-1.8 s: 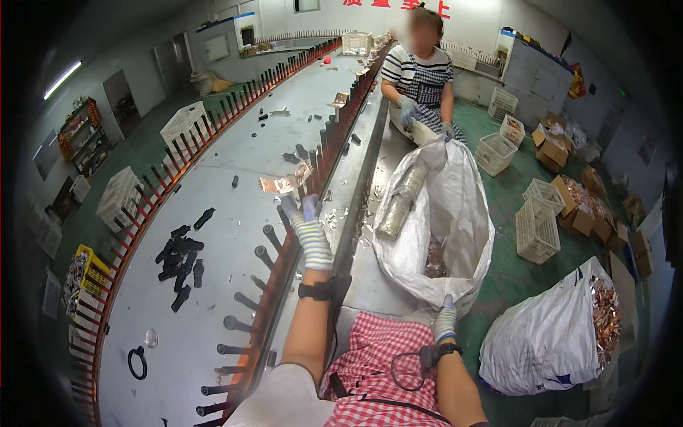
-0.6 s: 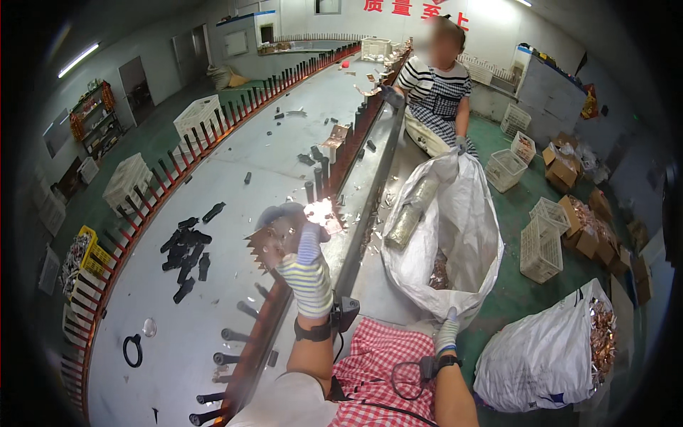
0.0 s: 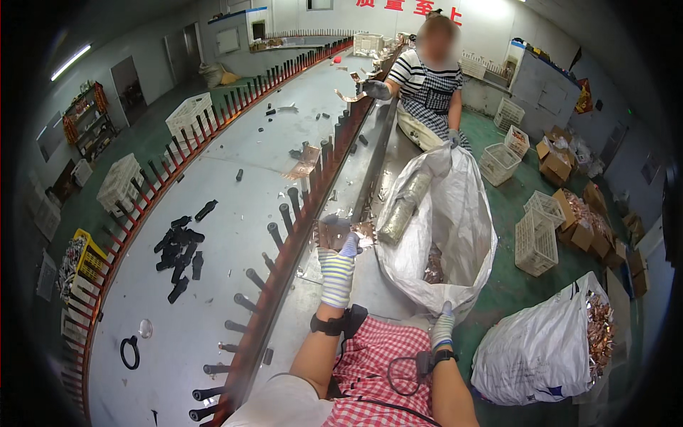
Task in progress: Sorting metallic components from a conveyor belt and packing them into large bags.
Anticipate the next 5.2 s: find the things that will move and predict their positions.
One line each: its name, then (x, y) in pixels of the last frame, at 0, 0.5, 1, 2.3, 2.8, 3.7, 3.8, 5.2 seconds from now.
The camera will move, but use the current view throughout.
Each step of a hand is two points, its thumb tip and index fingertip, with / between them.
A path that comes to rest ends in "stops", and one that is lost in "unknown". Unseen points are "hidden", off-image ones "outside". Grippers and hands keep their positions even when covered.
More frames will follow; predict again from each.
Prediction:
bent copper plate: (341, 232) (313, 222) (270, 223) hidden hidden hidden hidden hidden
bent copper plate: (304, 163) (304, 163) (249, 250) hidden hidden hidden hidden hidden
bent copper plate: (350, 97) (350, 97) (350, 97) (350, 97) (248, 211) (306, 220) (305, 221) (421, 223)
bent copper plate: hidden hidden hidden (308, 150) (308, 150) (308, 150) (308, 150) (406, 207)
left hand: (354, 234)/(337, 218) (309, 222)/(299, 213) (278, 242)/(271, 240) (316, 218)/(299, 206) (264, 213)/(249, 203) (313, 223)/(294, 206) (313, 225)/(294, 207) (399, 261)/(391, 230)

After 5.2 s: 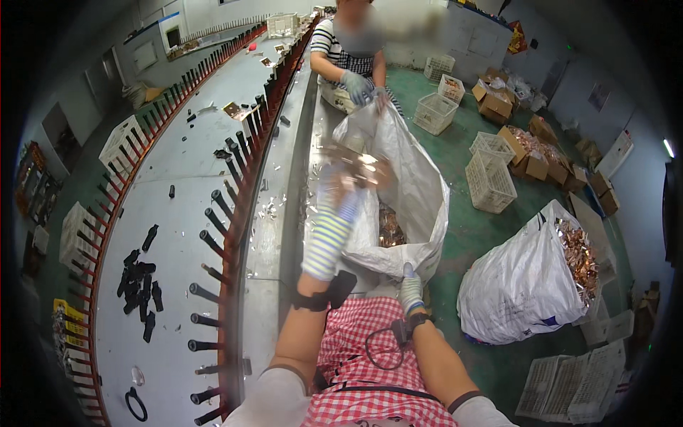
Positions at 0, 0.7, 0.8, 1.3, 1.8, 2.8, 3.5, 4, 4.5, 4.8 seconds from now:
bent copper plate: (240, 111) (240, 111) (240, 111) (207, 165) (194, 189) (227, 159) (225, 147) hidden hidden hidden
bent copper plate: hidden (247, 58) (247, 58) (247, 58) (247, 58) (247, 58) (211, 120) hidden hidden hidden
left hand: (353, 217)/(337, 188) (302, 211)/(284, 201) (282, 195)/(260, 188) (237, 176)/(217, 175) (208, 198)/(210, 194) (237, 167)/(247, 163) (209, 155)/(209, 154) (362, 181)/(366, 181) (316, 200)/(346, 198) (295, 222)/(304, 239)

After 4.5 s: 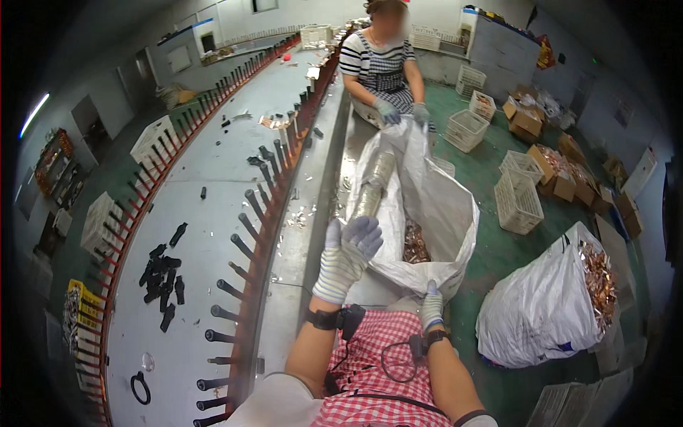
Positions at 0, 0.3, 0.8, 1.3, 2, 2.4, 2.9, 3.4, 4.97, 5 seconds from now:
bent copper plate: (274, 123) (274, 123) (274, 123) (274, 123) (274, 123) (209, 272) (292, 207) (268, 208) hidden hidden
left hand: (333, 224)/(362, 222) (312, 243)/(321, 259) (299, 206)/(283, 193) (262, 185)/(243, 175) (260, 259)/(230, 258) (232, 259)/(216, 251) (304, 214)/(298, 203) (284, 207)/(281, 207) (291, 197)/(271, 188) (290, 194)/(270, 188)

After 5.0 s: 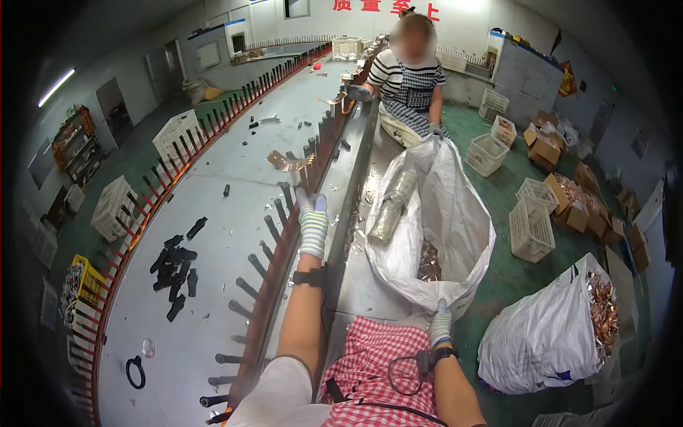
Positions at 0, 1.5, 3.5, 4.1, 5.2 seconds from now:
bent copper plate: (290, 162) (309, 217) (396, 213) hidden hidden
bent copper plate: (334, 105) (334, 105) (383, 190) hidden hidden
bent copper plate: hidden hidden (314, 133) (314, 133) (274, 200)
left hand: (321, 197)/(301, 189) (313, 226)/(313, 212) (395, 224)/(389, 206) (362, 245)/(350, 229) (279, 191)/(275, 188)

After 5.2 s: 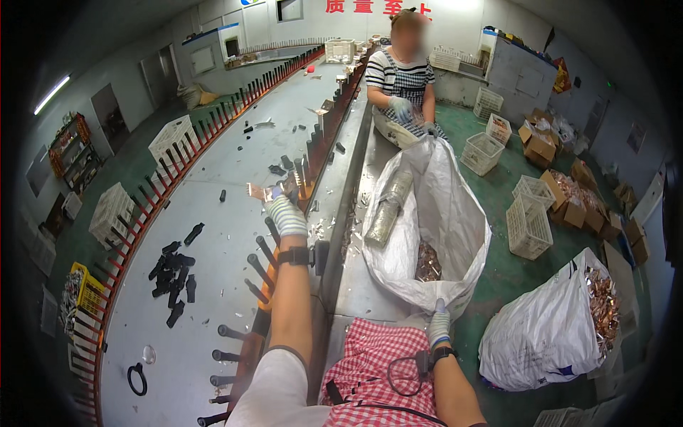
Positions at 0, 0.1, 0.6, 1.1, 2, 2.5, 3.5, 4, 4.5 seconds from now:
bent copper plate: (271, 191) (266, 195) (245, 223) (227, 255) (298, 171) (369, 149) hidden hidden hidden
bent copper plate: (322, 109) (322, 109) (322, 109) (322, 109) (271, 177) (342, 146) hidden hidden hidden
left hand: (275, 184)/(271, 182) (272, 189)/(266, 190) (257, 220)/(238, 220) (235, 262)/(234, 252) (280, 176)/(282, 170) (349, 188)/(340, 172) (382, 293)/(375, 274) (375, 289)/(371, 273) unknown
right hand: (443, 299)/(430, 304) (442, 297)/(429, 303) (443, 295)/(429, 301) (442, 297)/(437, 297) (442, 296)/(437, 296) (440, 295)/(431, 298) (444, 292)/(434, 299) (428, 281)/(419, 305) (301, 208)/(303, 190)

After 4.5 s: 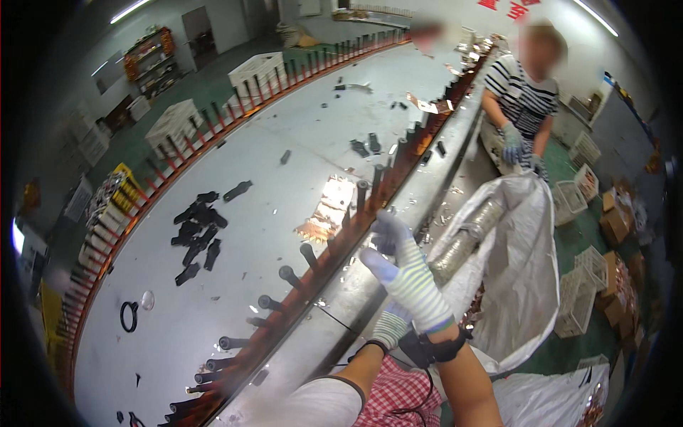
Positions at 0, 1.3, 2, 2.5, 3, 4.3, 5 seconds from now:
bent copper plate: (330, 209) (216, 340) (362, 202) (315, 250) hidden hidden hidden
bent copper plate: (430, 106) (430, 106) (430, 106) (265, 272) hidden hidden hidden
bent copper plate: hidden (421, 98) (421, 98) (421, 98) (421, 98) (318, 195) (447, 182)
right hand: (367, 255)/(382, 222) (239, 330)/(228, 325) (354, 229)/(360, 224) (301, 278)/(296, 252) (473, 274)/(474, 263) (332, 198)/(322, 194) (436, 195)/(439, 180)

